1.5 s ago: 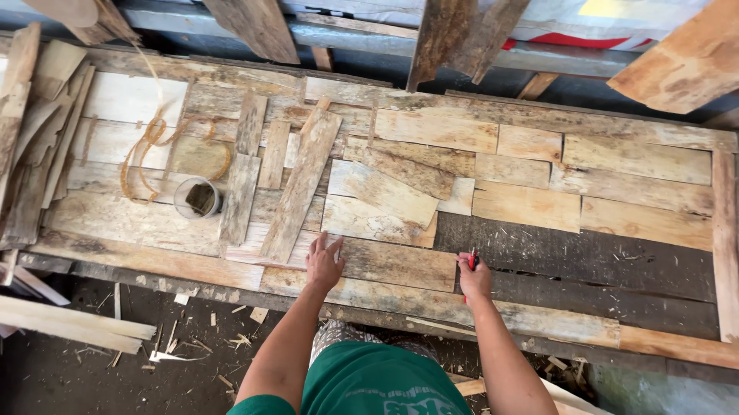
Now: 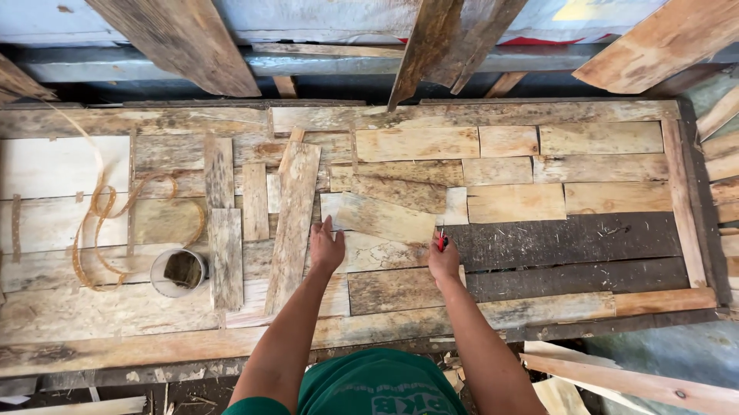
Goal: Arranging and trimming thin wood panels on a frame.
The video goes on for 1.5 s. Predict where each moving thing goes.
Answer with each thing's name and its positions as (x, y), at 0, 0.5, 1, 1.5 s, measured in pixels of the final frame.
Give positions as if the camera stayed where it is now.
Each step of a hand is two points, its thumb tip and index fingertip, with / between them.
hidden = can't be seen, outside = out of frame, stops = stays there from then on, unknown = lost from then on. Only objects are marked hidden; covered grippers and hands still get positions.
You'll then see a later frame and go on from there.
pale thin wood panel: (388, 220) (386, 229) (382, 252) (389, 272)
red utility knife: (441, 242) (442, 250) (444, 265) (459, 280)
left hand: (341, 231)/(328, 215) (336, 232)/(329, 228) (333, 254)/(336, 253) (327, 263)/(334, 264)
right hand: (432, 240)/(433, 235) (432, 242)/(434, 236) (431, 255)/(432, 254) (447, 271)/(443, 271)

